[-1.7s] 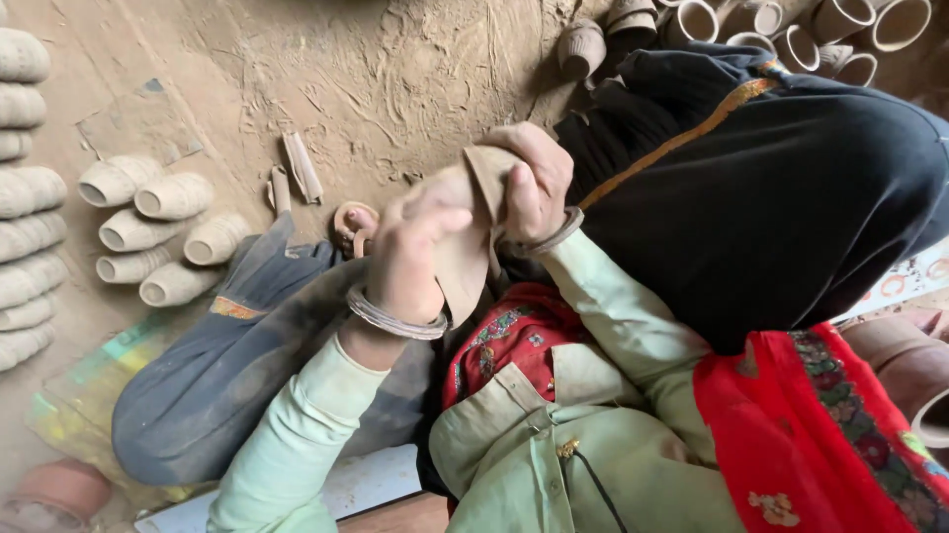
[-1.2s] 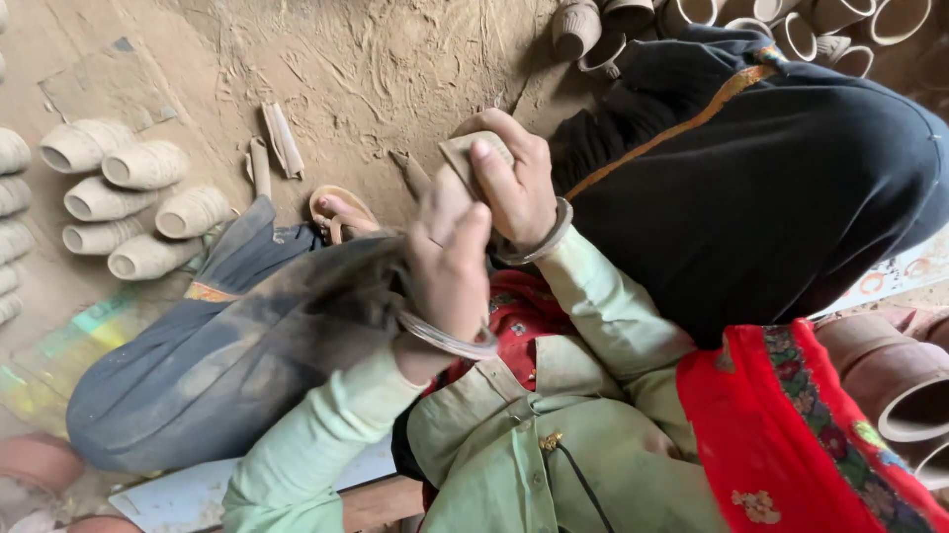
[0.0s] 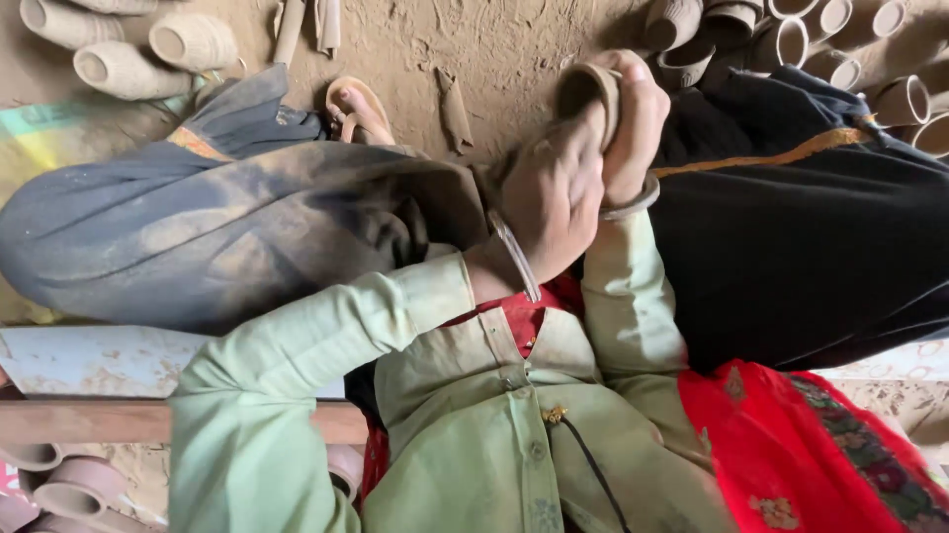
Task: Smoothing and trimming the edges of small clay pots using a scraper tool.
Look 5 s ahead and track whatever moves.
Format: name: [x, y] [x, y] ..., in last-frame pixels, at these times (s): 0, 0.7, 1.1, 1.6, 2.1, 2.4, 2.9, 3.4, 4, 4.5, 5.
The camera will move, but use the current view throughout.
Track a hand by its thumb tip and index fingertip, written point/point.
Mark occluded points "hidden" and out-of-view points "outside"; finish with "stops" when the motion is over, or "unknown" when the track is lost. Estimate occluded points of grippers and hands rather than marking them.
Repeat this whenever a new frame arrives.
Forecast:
small ribbed clay cup: [587, 104] [583, 97] [549, 103] [535, 124] [594, 125] [572, 132] [560, 107] [545, 77] [544, 101] [522, 116] [511, 132]
dusty sandpaper sheet: [512, 163] [569, 109] [539, 112] [478, 130] [409, 109] [483, 126] [499, 120] [472, 142] [472, 110] [493, 122] [484, 114]
left hand: [583, 140]/[558, 122] [592, 149]/[593, 110] [561, 153]/[558, 108] [538, 170]/[554, 147] [418, 126]/[405, 25] [489, 148]/[492, 49] [569, 118]/[583, 43] [447, 63]/[483, 43] [447, 41]/outside [488, 58]/[514, 17] [494, 29]/outside
right hand: [636, 74]/[588, 63] [632, 88]/[593, 70] [583, 71]/[554, 78] [576, 75]/[550, 105] [624, 83]/[554, 102] [601, 97]/[527, 113] [529, 129]/[498, 127] [587, 98]/[587, 33] [583, 112]/[566, 101] [525, 163]/[520, 128] [509, 173]/[508, 145]

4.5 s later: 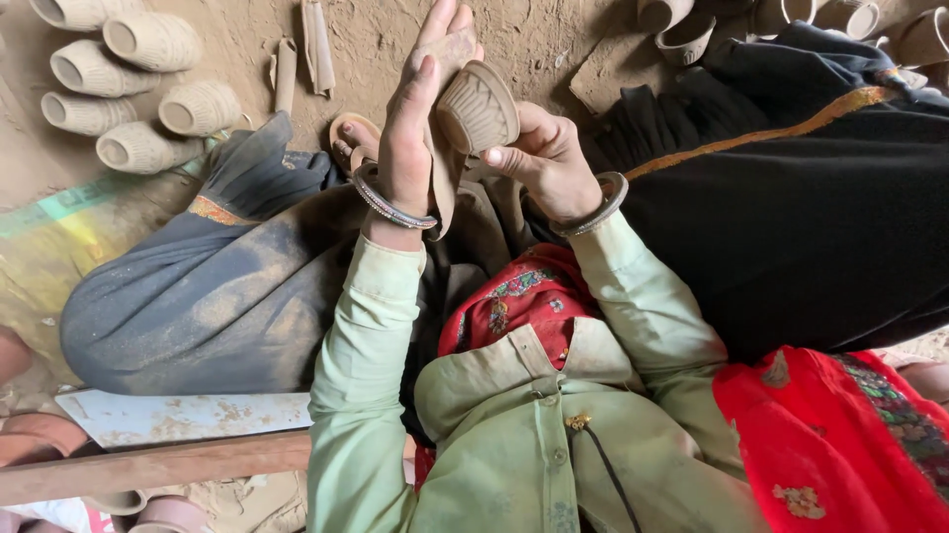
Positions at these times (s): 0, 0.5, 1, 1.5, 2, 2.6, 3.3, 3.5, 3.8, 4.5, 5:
small ribbed clay cup: [477, 110] [471, 127] [479, 128] [489, 129] [481, 131] [484, 127] [488, 121] [493, 129] [497, 134] [506, 145] [512, 152]
dusty sandpaper sheet: [445, 126] [439, 114] [420, 106] [398, 97] [448, 107] [453, 118] [427, 123] [477, 89] [465, 107] [476, 100] [442, 56]
left hand: [421, 63]/[445, 8] [428, 25]/outside [500, 77]/outside [359, 28]/outside [435, 57]/outside [557, 116]/[543, 40] [385, 21]/outside [447, 45]/outside [543, 63]/outside [576, 75]/outside [520, 21]/outside
right hand: [490, 158]/[478, 123] [477, 170]/[471, 141] [479, 172]/[475, 149] [525, 165]/[498, 127] [495, 175]/[481, 134] [484, 169]/[483, 148] [507, 140]/[495, 118] [527, 114]/[512, 125] [556, 103]/[538, 143] [551, 98]/[526, 137] [541, 97]/[519, 132]

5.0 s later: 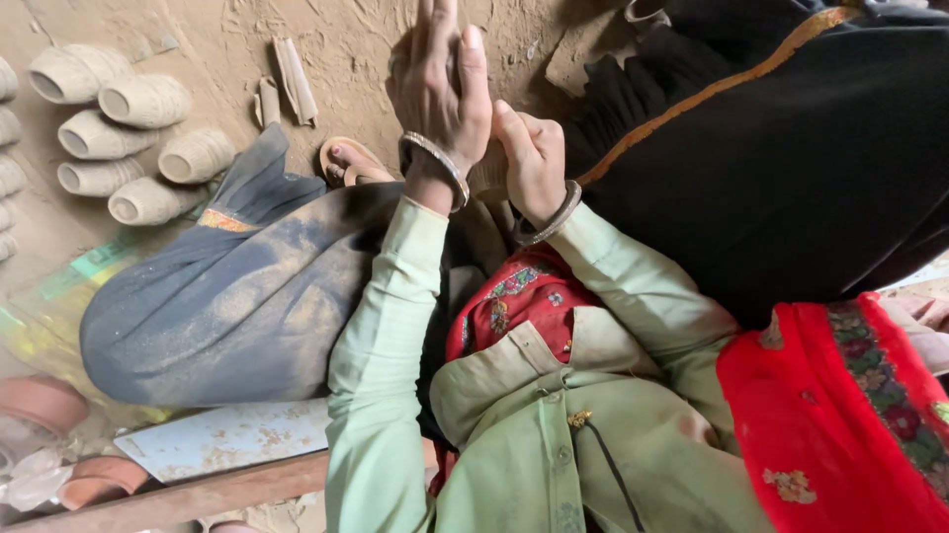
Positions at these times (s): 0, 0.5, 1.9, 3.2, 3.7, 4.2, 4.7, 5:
small ribbed clay cup: [491, 160] hidden [508, 66] [481, 98] [489, 102] [473, 91] [471, 92] [479, 86]
dusty sandpaper sheet: [403, 81] [425, 89] [411, 93] [422, 75] [417, 81] [426, 79] [425, 80] [440, 91]
left hand: [470, 36]/outside [504, 57]/outside [488, 82]/[470, 18] [376, 67]/[404, 28] [380, 72]/[405, 35] [390, 66]/[397, 5] [397, 67]/[408, 8] [434, 89]/[406, 20]
right hand: [510, 103]/[496, 140] [517, 107]/[495, 135] [501, 112]/[498, 80] [514, 122]/[498, 99] [507, 124]/[500, 102] [485, 134]/[476, 92] [479, 136]/[471, 88] [481, 127]/[476, 98]

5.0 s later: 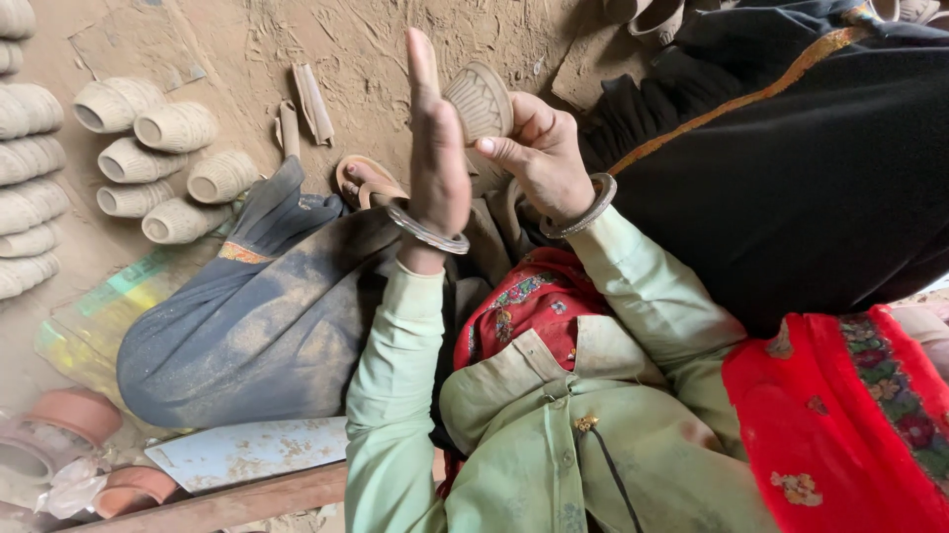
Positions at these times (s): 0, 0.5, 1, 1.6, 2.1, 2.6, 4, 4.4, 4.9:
small ribbed clay cup: [480, 104] [502, 105] [491, 111] [478, 118] [488, 93] [494, 92] [463, 130] [469, 126] [488, 126]
dusty sandpaper sheet: [442, 111] [432, 145] [479, 154] [465, 140] [453, 128] [449, 123] [423, 113] [429, 112] [414, 162]
left hand: [435, 111]/[409, 45] [507, 128]/[466, 63] [543, 156]/[528, 87] [406, 70]/[387, 10] [407, 97]/[436, 34] [471, 130]/[444, 54] [366, 99]/[392, 36] [393, 105]/[412, 37] [478, 137]/[462, 79]
right hand: [483, 144]/[478, 115] [485, 153]/[480, 123] [511, 152]/[510, 138] [497, 137]/[483, 117] [493, 140]/[491, 93] [497, 137]/[490, 105] [487, 151]/[473, 123] [478, 169]/[470, 126] [485, 173]/[484, 155]

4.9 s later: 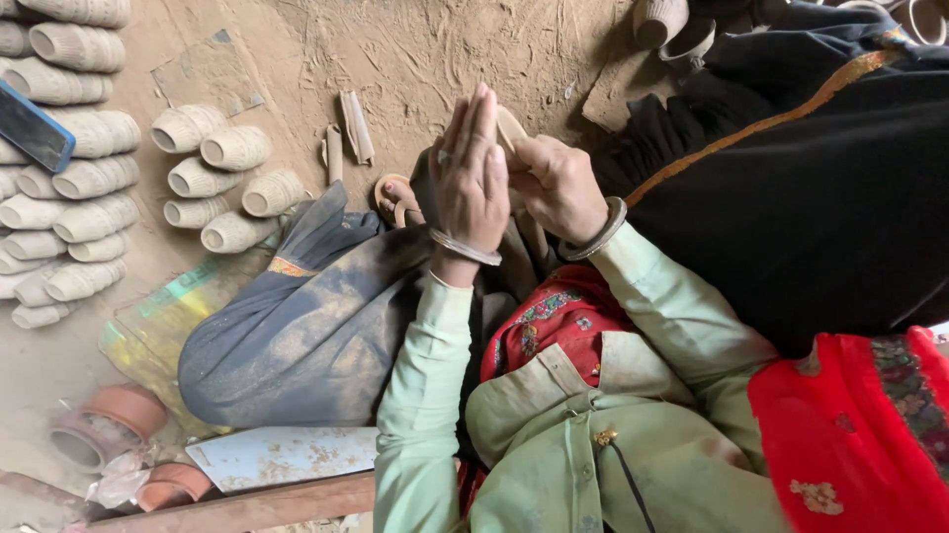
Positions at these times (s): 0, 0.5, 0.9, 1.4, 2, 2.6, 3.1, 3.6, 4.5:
small ribbed clay cup: [509, 136] [489, 167] [487, 180] [510, 180] [508, 176] [506, 173] hidden hidden [492, 148]
dusty sandpaper sheet: [437, 170] [469, 121] [498, 160] [485, 169] [468, 181] [478, 145] [486, 171] [494, 170] [453, 149]
left hand: [498, 147]/[484, 93] [460, 106]/[475, 60] [446, 129]/[489, 92] [490, 132]/[488, 73] [517, 156]/[491, 92] [470, 141]/[461, 77] [538, 169]/[516, 104] [542, 182]/[513, 117] [421, 149]/[458, 114]
right hand: [505, 182]/[504, 164] [489, 211]/[485, 186] [510, 216]/[496, 198] [512, 204]/[505, 190] [507, 188]/[494, 164] [510, 206]/[494, 174] [516, 196]/[508, 180] [517, 192]/[507, 158] [533, 144]/[507, 111]

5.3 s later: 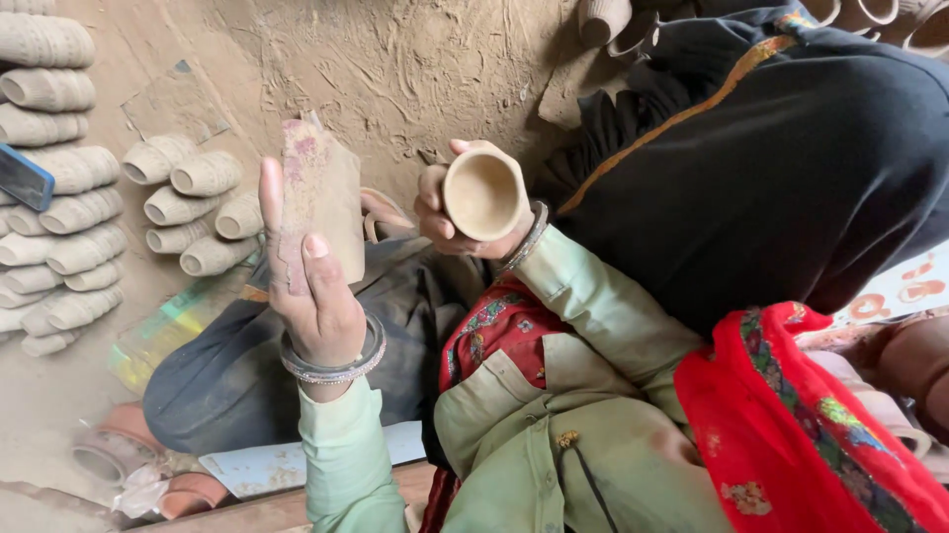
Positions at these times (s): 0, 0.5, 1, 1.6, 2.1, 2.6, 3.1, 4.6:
small ribbed clay cup: [483, 195] [522, 211] [479, 196] hidden hidden [460, 181] hidden [598, 52]
dusty sandpaper sheet: [320, 200] [376, 235] [388, 232] [423, 225] [388, 207] [474, 214] [494, 84] [358, 124]
left hand: [312, 235]/[271, 171] [494, 278]/[527, 218] [511, 244]/[500, 191] [531, 260]/[548, 219] [467, 195]/[441, 112] [443, 114]/[465, 103] [494, 79]/[478, 25] [381, 106]/[324, 68]
right hand: [458, 142]/[439, 206] [449, 157]/[417, 165] [440, 164]/[422, 177] [450, 196]/[433, 201] [437, 185]/[433, 185] [458, 181]/[457, 168] [540, 131]/[542, 125] [576, 120]/[597, 17]

